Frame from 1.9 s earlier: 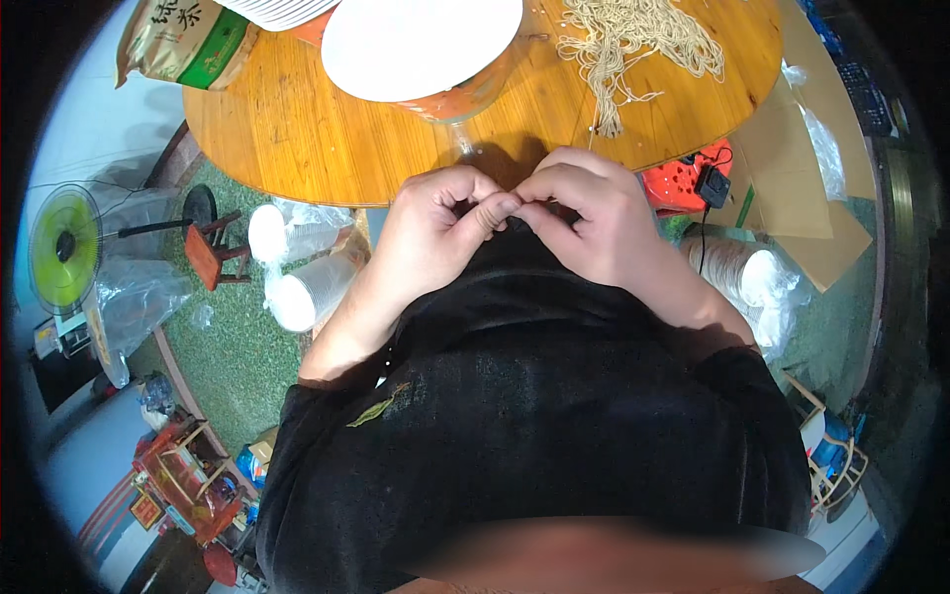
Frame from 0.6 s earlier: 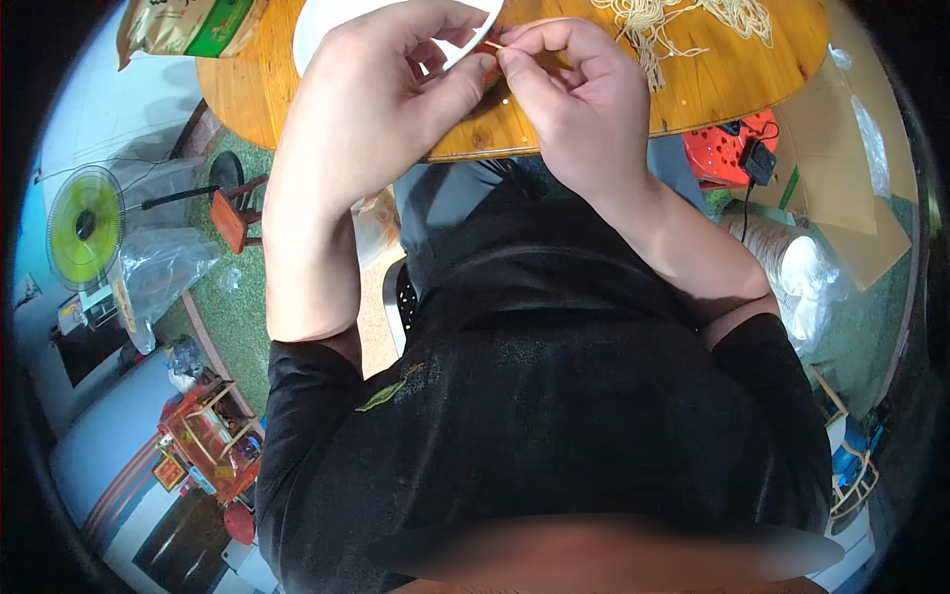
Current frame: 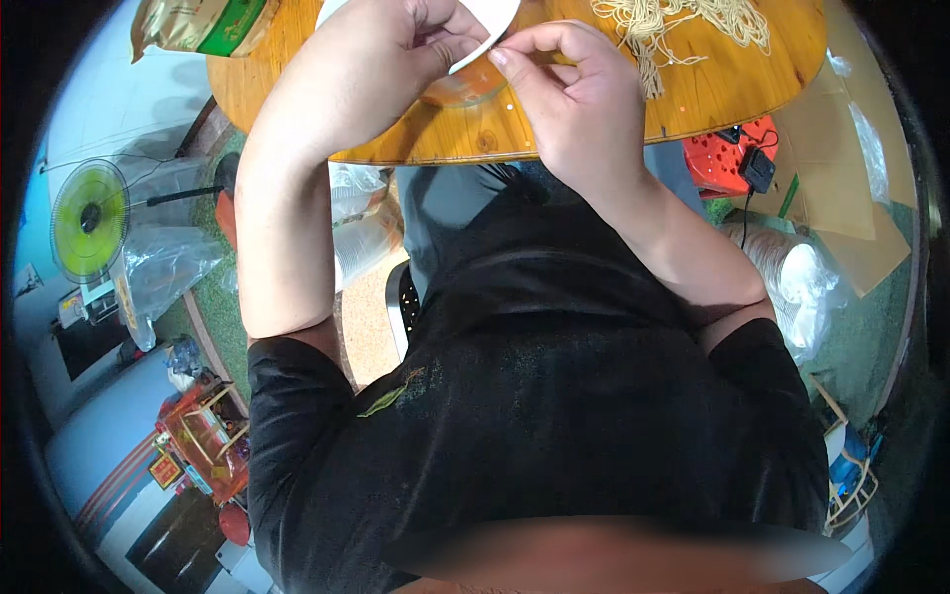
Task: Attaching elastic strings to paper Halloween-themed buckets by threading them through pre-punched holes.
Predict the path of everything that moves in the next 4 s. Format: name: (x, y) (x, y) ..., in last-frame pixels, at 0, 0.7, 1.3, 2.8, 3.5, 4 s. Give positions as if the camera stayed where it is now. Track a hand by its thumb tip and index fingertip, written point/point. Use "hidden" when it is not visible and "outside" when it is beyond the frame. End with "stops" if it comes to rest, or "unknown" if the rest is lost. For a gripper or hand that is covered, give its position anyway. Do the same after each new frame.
orange Halloween paper bucket: (430, 30) (416, 15) outside (456, 26) (457, 21) (459, 29)
beige elastic string: (491, 46) (489, 42) (526, 77) (496, 40) (498, 43) (521, 48)
left hand: (473, 51)/(477, 53) (489, 50)/(486, 33) (475, 52)/(470, 51) (479, 51)/(482, 40) (483, 51)/(483, 39) (515, 77)/(506, 55)
right hand: (502, 56)/(509, 52) (489, 76)/(494, 70) (545, 93)/(547, 79) (514, 71)/(506, 46) (523, 58)/(529, 53) (546, 45)/(528, 48)

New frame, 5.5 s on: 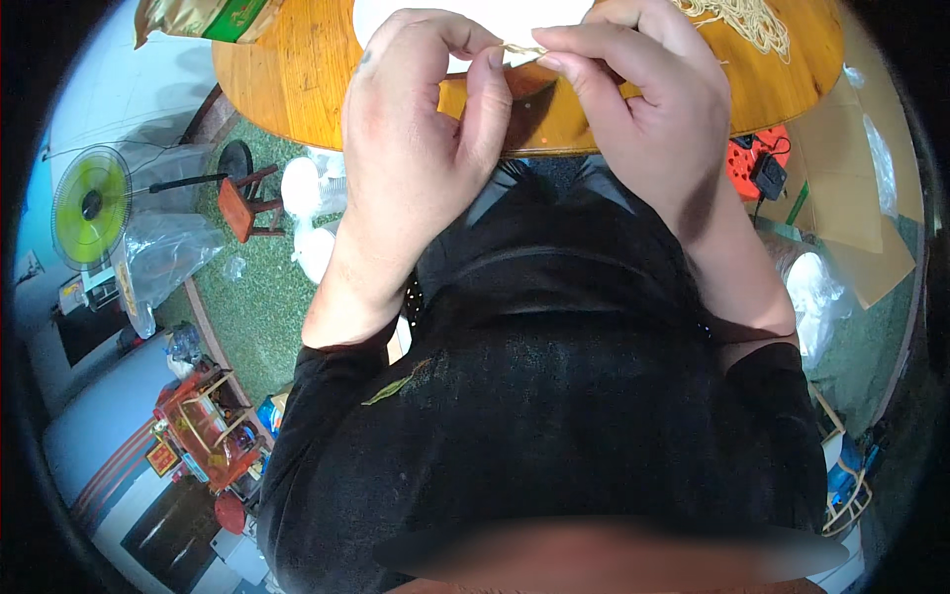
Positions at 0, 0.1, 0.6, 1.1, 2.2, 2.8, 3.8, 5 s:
orange Halloween paper bucket: (487, 22) (488, 23) (496, 30) (459, 29) (496, 29) (491, 23) (483, 10) (528, 7)
beige elastic string: (521, 50) (521, 53) (539, 60) (526, 82) (528, 67) (537, 67) (546, 25) (569, 30)
left hand: (501, 49)/(487, 44) (497, 48)/(485, 46) (493, 67)/(490, 64) (511, 128)/(516, 101) (536, 39)/(529, 37) (542, 39)/(539, 40) (512, 45)/(523, 19) (580, 62)/(604, 31)
right hand: (571, 53)/(567, 33) (575, 57)/(571, 37) (599, 49)/(605, 39) (557, 15)/(559, 9) (535, 86)/(541, 84) (542, 81)/(541, 81) (553, 49)/(546, 47) (582, 55)/(581, 47)

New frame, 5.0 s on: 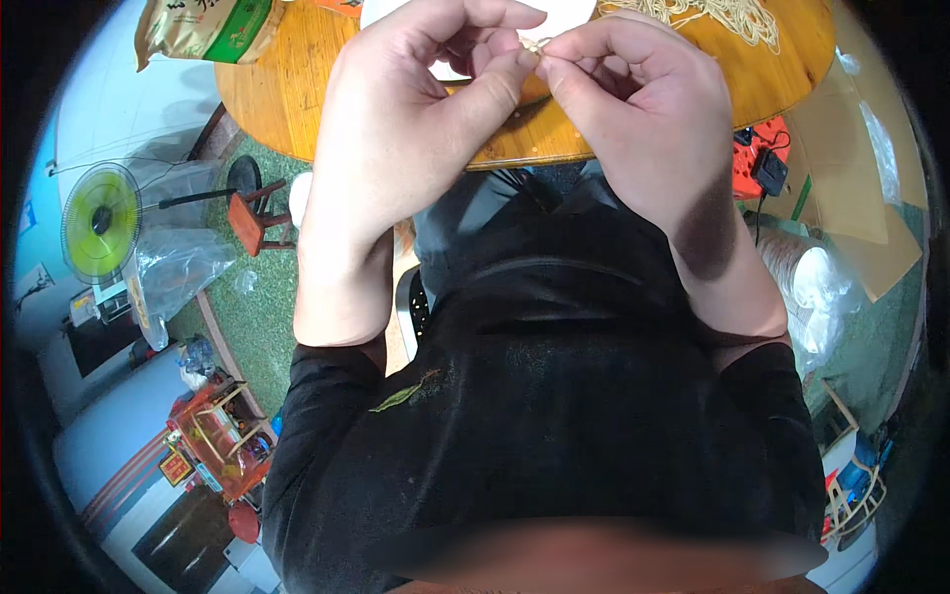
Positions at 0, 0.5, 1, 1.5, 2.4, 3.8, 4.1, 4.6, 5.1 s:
orange Halloween paper bucket: (478, 33) (473, 31) (472, 36) (489, 35) (519, 30) outside (465, 26) (414, 37) (396, 61)
beige elastic string: (531, 46) (529, 43) (537, 50) (538, 48) (563, 48) (527, 135) (527, 129) (550, 100) outside
left hand: (535, 80)/(553, 46) (533, 60)/(533, 55) (520, 61)/(521, 41) (522, 38)/(526, 22) (551, 56)/(555, 56) (501, 88)/(503, 79) (392, 115)/(393, 107) (327, 130)/(277, 135) (359, 154)/(375, 127)
right hand: (553, 67)/(552, 59) (550, 65)/(544, 52) (564, 53)/(549, 42) (560, 55)/(581, 50) (574, 58)/(583, 47) (579, 155)/(576, 119) (675, 170)/(670, 147) (725, 166)/(711, 144) outside

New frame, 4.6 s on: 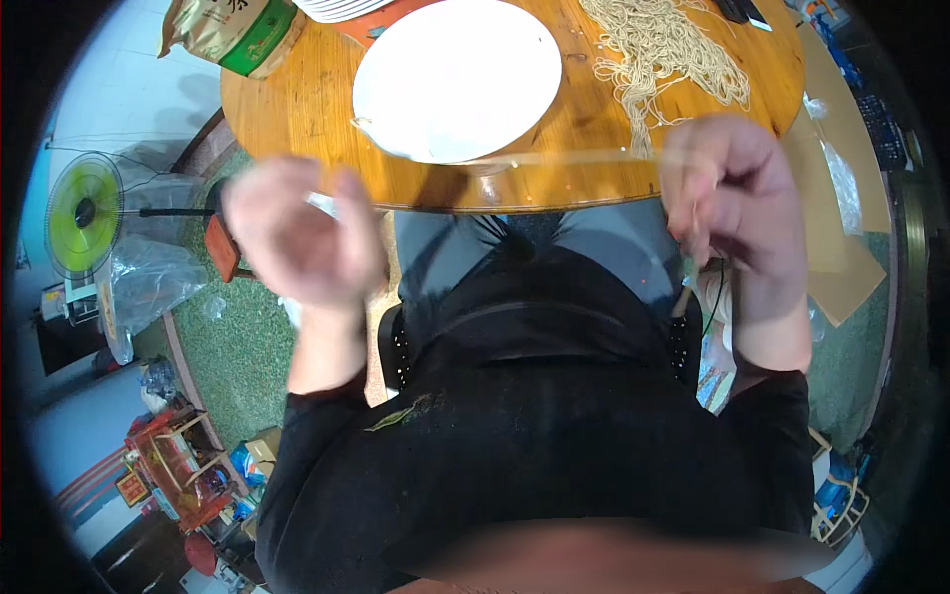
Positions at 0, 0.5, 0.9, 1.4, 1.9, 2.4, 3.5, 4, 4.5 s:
orange Halloween paper bucket: (457, 83) (427, 102) (423, 101) (437, 105) (437, 105) (444, 97) (450, 101) (464, 102) (478, 103)
beige elastic string: (572, 156) (644, 50) (563, 102) (536, 184) (526, 134) (538, 115) (530, 110) (537, 106) (551, 100)
left hand: (361, 155)/(321, 148) (377, 184)/(399, 160) (554, 166)/(536, 109) (516, 184)/(523, 157) (526, 181)/(491, 151) (503, 145)/(504, 102) (492, 120)/(504, 93) (509, 108)/(512, 109) (516, 95)/(514, 105)
right hand: (704, 212)/(693, 195) (698, 38)/(684, 6) (612, 82)/(613, 63) (556, 195)/(556, 160) (555, 169)/(541, 163) (550, 128)/(550, 116) (548, 122)/(558, 113) (552, 117)/(569, 108) (596, 94)/(604, 78)

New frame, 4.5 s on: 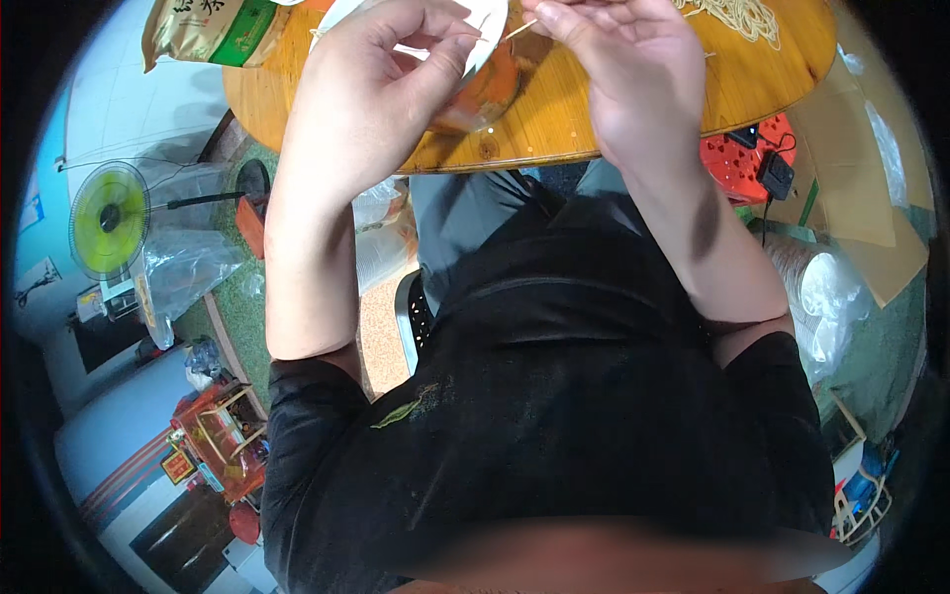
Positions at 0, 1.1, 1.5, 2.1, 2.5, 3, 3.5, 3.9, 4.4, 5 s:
orange Halloween paper bucket: (438, 49) (425, 55) (429, 51) (413, 55) (411, 60) (457, 61) (463, 57) (467, 56) (466, 48) (448, 56)
beige elastic string: (517, 31) (470, 28) (486, 16) (526, 53) (504, 48) (519, 43) (533, 46) (525, 67) (521, 53) (521, 39)
left hand: (477, 33)/(478, 44) (458, 33)/(452, 37) (479, 36)/(466, 2) (529, 61)/(498, 50) (524, 63)/(502, 39) (504, 43)/(513, 58) (516, 46)/(520, 55) (477, 47)/(476, 38) (486, 42)/(481, 36) (519, 48)/(533, 16)
right hand: (567, 15)/outside (504, 13)/(502, 7) (502, 27)/(523, 6) (540, 29)/(566, 20) (524, 50)/(533, 21) (559, 46)/(567, 36) (557, 60)/(568, 41) (567, 93)/(570, 87) (546, 73)/(543, 56) (532, 35)/(557, 13)

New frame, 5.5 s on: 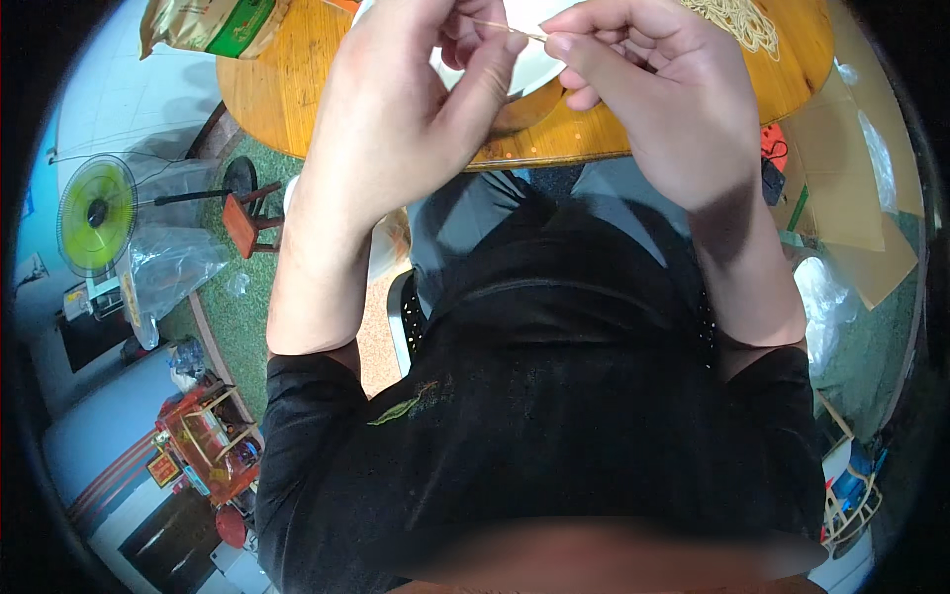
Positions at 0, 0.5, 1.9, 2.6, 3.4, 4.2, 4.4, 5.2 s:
orange Halloween paper bucket: (482, 48) (496, 60) (535, 97) (539, 104) (538, 96) (521, 76) (529, 63) outside
beige elastic string: (524, 33) hidden (660, 78) (656, 76) (668, 92) (649, 124) (656, 114) outside
left hand: (508, 43)/(516, 15) (590, 67)/(583, 24) (620, 80)/(628, 63) (631, 84)/(633, 77) (650, 74)/(677, 70) (599, 66)/(600, 55) (620, 86)/(625, 46) outside
right hand: (562, 40)/(558, 44) (582, 17)/(571, 32) (709, 123)/(715, 128) (687, 130)/(678, 86) (668, 93)/(688, 90) (672, 124)/(688, 117) (681, 126)/(698, 117) (768, 56)/outside

